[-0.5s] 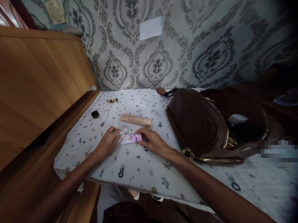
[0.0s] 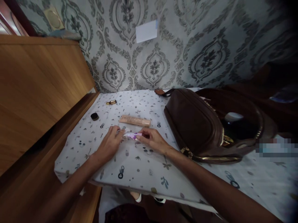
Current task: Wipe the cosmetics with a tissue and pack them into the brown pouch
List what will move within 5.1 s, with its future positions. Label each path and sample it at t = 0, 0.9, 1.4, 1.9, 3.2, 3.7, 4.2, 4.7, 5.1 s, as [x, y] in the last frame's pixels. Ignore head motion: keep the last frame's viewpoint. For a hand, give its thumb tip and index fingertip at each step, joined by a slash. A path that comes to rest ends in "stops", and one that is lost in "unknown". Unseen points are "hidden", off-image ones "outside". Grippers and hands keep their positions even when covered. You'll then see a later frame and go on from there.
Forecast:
pink and white cosmetic tube: [133, 136] [138, 119] [134, 122] [136, 120] [135, 123] [137, 122] [134, 122] [138, 116] [144, 119]
white tissue: [124, 135] [119, 128] [138, 134] [127, 121] [124, 118] [131, 126] [129, 128] [139, 133] [136, 133]
left hand: [123, 137]/[126, 132] [122, 120]/[121, 124] [140, 123]/[138, 124] [128, 111]/[127, 117] [124, 116]/[126, 117] [134, 116]/[134, 117] [132, 116]/[132, 119] [141, 124]/[142, 124] [138, 122]/[142, 123]
right hand: [135, 137]/[138, 139] [144, 123]/[146, 123] [139, 128]/[142, 126] [139, 129]/[139, 125] [138, 129]/[138, 127] [141, 126]/[139, 129] [138, 129]/[138, 129] [141, 127]/[141, 125] [145, 122]/[144, 123]

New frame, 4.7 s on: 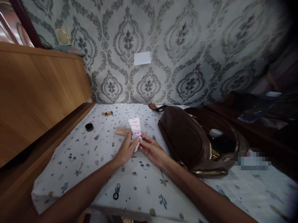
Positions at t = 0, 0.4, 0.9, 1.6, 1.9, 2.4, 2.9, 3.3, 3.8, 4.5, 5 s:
pink and white cosmetic tube: [136, 129] [142, 131] [143, 132] [140, 137] [133, 147] [177, 159] outside [276, 137] [264, 131] [214, 130] hidden
white tissue: [136, 146] [134, 146] [135, 151] [134, 141] [123, 130] [146, 153] hidden hidden hidden hidden hidden
left hand: [138, 137]/[139, 136] [136, 134]/[139, 135] [141, 144]/[137, 142] [137, 140]/[137, 140] [126, 130]/[126, 131] [151, 132]/[148, 142] [215, 155]/[221, 146] [205, 153]/[210, 147] [195, 151]/[207, 148] [192, 152]/[207, 147] [191, 153]/[208, 148]
right hand: [138, 140]/[138, 137] [143, 135]/[141, 136] [142, 136]/[140, 136] [138, 139]/[136, 138] [132, 152]/[130, 150] [192, 172]/[183, 159] outside [288, 140]/[264, 134] [269, 129]/[255, 130] [214, 134]/[220, 135] [205, 136]/[204, 137]

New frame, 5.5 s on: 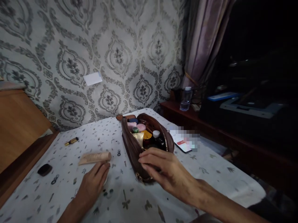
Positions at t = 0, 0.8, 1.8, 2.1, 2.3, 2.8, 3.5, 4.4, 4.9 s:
white tissue: hidden hidden hidden hidden hidden hidden [78, 185] [77, 177] [87, 177]
small gold and black bottle: [72, 141] [72, 141] [75, 139] [78, 141] [75, 146] [78, 173] [89, 181] [91, 179] [95, 175]
left hand: [106, 170]/[111, 165] [100, 164]/[103, 162] [70, 144]/[75, 139] [72, 145]/[76, 142] [73, 149]/[76, 146] [56, 175]/[63, 170] [75, 177]/[82, 174] [77, 168]/[80, 171] [86, 175]/[89, 172]
right hand: [144, 165]/[137, 166] [103, 158]/[99, 155] [104, 162]/[100, 155] [107, 159]/[103, 152] [107, 158]/[103, 152] [105, 160]/[102, 153] [82, 186]/[82, 183] [92, 185]/[89, 181] [89, 172]/[92, 177]

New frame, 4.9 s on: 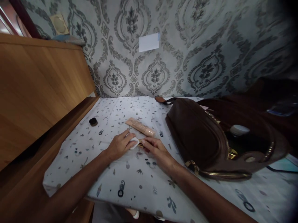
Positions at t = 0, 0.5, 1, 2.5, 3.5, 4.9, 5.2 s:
white tissue: [135, 143] [124, 138] [137, 145] [129, 142] [128, 156] [131, 144] [130, 142]
small gold and black bottle: [141, 144] [133, 145] [139, 135] [141, 138] [138, 148] [135, 141] [134, 140]
left hand: [135, 140]/[135, 139] [125, 127]/[127, 136] [141, 143]/[141, 142] [133, 131]/[133, 143] [139, 144]/[140, 151] [143, 147]/[140, 136] [140, 143]/[136, 141]
right hand: [140, 140]/[138, 145] [133, 151]/[132, 148] [135, 148]/[138, 145] [143, 138]/[142, 135] [139, 144]/[136, 138] [134, 152]/[137, 151] [134, 153]/[136, 153]

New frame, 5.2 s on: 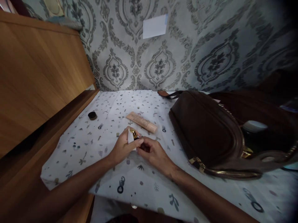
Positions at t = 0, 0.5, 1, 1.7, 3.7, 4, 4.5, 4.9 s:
white tissue: [131, 138] [126, 134] [125, 135] [133, 145] [185, 159] [176, 156] [171, 158] [168, 158]
small gold and black bottle: [135, 135] [135, 142] [138, 137] [145, 135] [259, 183] [283, 89] [228, 84] [255, 79]
left hand: [142, 138]/[138, 136] [132, 129]/[128, 138] [131, 126]/[128, 137] [138, 131]/[137, 141] [206, 144]/[187, 152] [194, 146]/[178, 155] [187, 150]/[173, 158] [183, 152]/[172, 159]
right hand: [136, 148]/[137, 149] [134, 147]/[137, 150] [139, 139]/[139, 135] [140, 139]/[140, 135] [269, 196]/[247, 172] [289, 98]/[275, 89] [228, 86]/[222, 87] [236, 87]/[241, 80]

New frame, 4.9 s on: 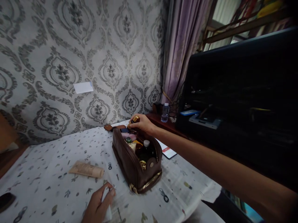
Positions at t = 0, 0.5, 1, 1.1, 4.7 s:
white tissue: [107, 202] [107, 204] [107, 205] [107, 205] [112, 194]
small gold and black bottle: [134, 121] [130, 128] hidden hidden [135, 132]
left hand: [115, 188]/[112, 199] [113, 190]/[112, 195] [114, 189]/[113, 199] [115, 189]/[113, 201] [117, 185]/[117, 187]
right hand: [129, 126]/[130, 122] [133, 129]/[130, 127] [133, 135]/[132, 135] [133, 135]/[132, 135] [140, 206]/[125, 196]

